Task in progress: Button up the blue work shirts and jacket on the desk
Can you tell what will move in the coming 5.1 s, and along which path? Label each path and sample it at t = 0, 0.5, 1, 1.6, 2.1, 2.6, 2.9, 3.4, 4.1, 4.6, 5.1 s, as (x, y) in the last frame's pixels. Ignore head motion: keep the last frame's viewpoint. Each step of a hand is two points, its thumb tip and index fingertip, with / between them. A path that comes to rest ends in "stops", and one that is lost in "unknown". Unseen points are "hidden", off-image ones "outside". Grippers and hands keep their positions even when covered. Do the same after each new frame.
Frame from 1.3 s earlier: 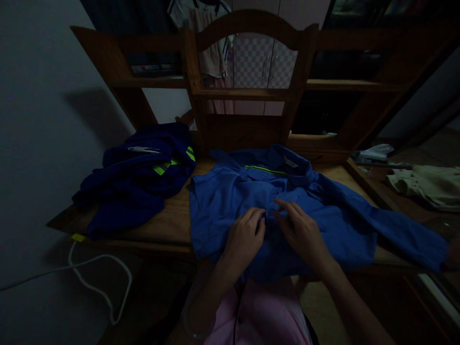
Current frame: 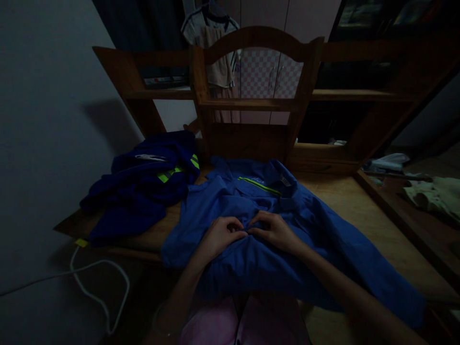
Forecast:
blue work shirt with neon stripe: (262, 232) (263, 231) (262, 231) (261, 230) (260, 231) (261, 232) (262, 231) (260, 231) (252, 238) (242, 240) (246, 236)
left hand: (247, 234)/(244, 230) (249, 231)/(248, 228) (254, 233)/(253, 227) (251, 239)/(252, 233) (254, 240)/(253, 237) (250, 234)/(253, 231) (253, 239)/(259, 230) (247, 234)/(253, 226) (221, 213)/(220, 211) (250, 207)/(253, 199) (253, 215)/(252, 208)
right hand: (250, 231)/(249, 226) (252, 232)/(252, 228) (256, 234)/(257, 231) (256, 240)/(256, 235) (256, 240)/(255, 234) (255, 233)/(256, 231) (257, 228)/(258, 227) (257, 231)/(254, 231) (287, 210)/(286, 208) (260, 208)/(260, 207) (258, 215)/(258, 208)

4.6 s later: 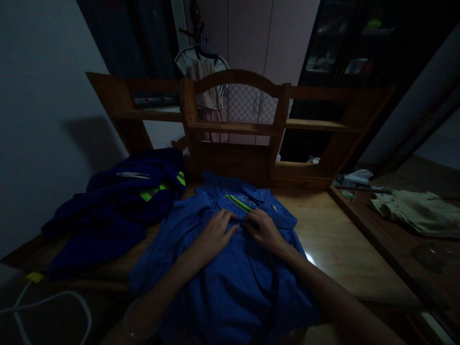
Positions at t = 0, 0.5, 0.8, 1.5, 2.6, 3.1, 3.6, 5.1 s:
left hand: (234, 223)/(237, 215) (238, 230)/(237, 223) (240, 227)/(239, 225) (239, 225)/(239, 222) (237, 229)/(245, 223) (237, 228)/(238, 227) (239, 230)/(240, 228) (236, 232)/(240, 231)
right hand: (245, 223)/(244, 222) (242, 230)/(242, 222) (242, 231)/(243, 225) (243, 230)/(246, 227) (246, 231)/(245, 232) (247, 229)/(244, 229) (244, 227)/(248, 230) (249, 231)/(242, 228)

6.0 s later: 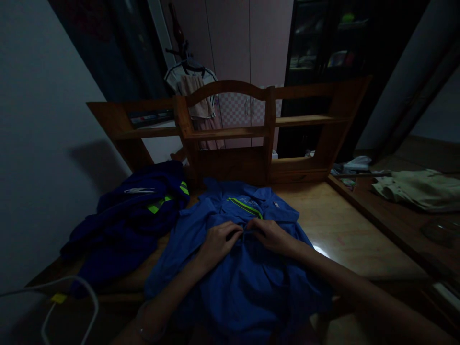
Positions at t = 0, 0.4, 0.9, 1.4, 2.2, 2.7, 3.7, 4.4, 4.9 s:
blue work shirt with neon stripe: (239, 255) (240, 259) (243, 261) (246, 256) (249, 231) (245, 236) (246, 237) (247, 235) (245, 239)
left hand: (241, 232)/(246, 231) (231, 222)/(232, 222) (230, 224)/(228, 227) (231, 213)/(226, 218) (278, 223)/(277, 220) (277, 227)/(274, 219) (272, 209)/(275, 208) (272, 210)/(275, 207) (276, 219)/(275, 216)
right hand: (256, 233)/(248, 230) (258, 241)/(251, 236) (279, 232)/(277, 205) (330, 203)/(324, 201) (281, 211)/(277, 208) (278, 223)/(276, 217) (281, 208)/(280, 206) (283, 210)/(278, 211) (283, 215)/(280, 212)

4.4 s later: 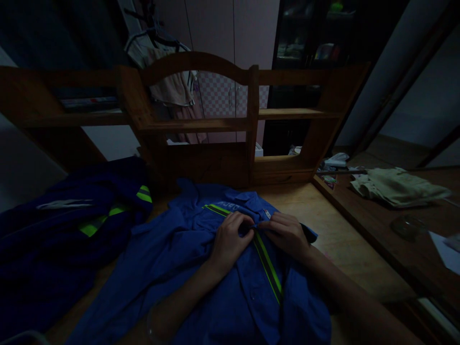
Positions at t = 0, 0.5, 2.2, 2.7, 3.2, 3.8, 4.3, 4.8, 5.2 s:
blue work shirt with neon stripe: (217, 268) (216, 271) (206, 245) (207, 259) (209, 262) (213, 266) (219, 267) (216, 268) (214, 270)
left hand: (251, 229)/(255, 225) (256, 239)/(256, 234) (252, 238)/(256, 237) (248, 242)/(253, 238) unknown

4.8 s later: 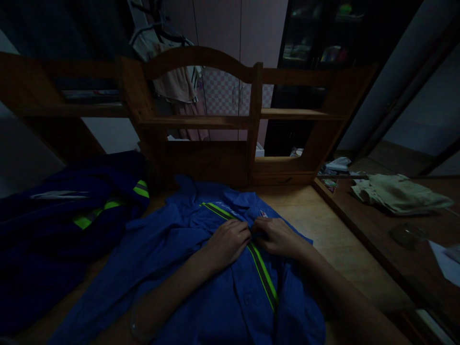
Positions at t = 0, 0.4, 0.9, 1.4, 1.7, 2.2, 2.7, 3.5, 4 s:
blue work shirt with neon stripe: (210, 267) (208, 270) (207, 273) (207, 272) (208, 271) (209, 273) (210, 272) (207, 274) (206, 276)
left hand: (249, 241)/(251, 242) (248, 241)/(251, 241) (246, 226)/(248, 229) (245, 233)/(248, 227) (246, 226)/(246, 220) stops
right hand: (261, 238)/(257, 235) (258, 241)/(256, 239) (257, 231)/(256, 233) (250, 228)/(249, 230) (252, 222)/(250, 225) (252, 225)/(251, 225) (252, 225)/(251, 225) (252, 225)/(251, 224) (249, 232)/(249, 225)

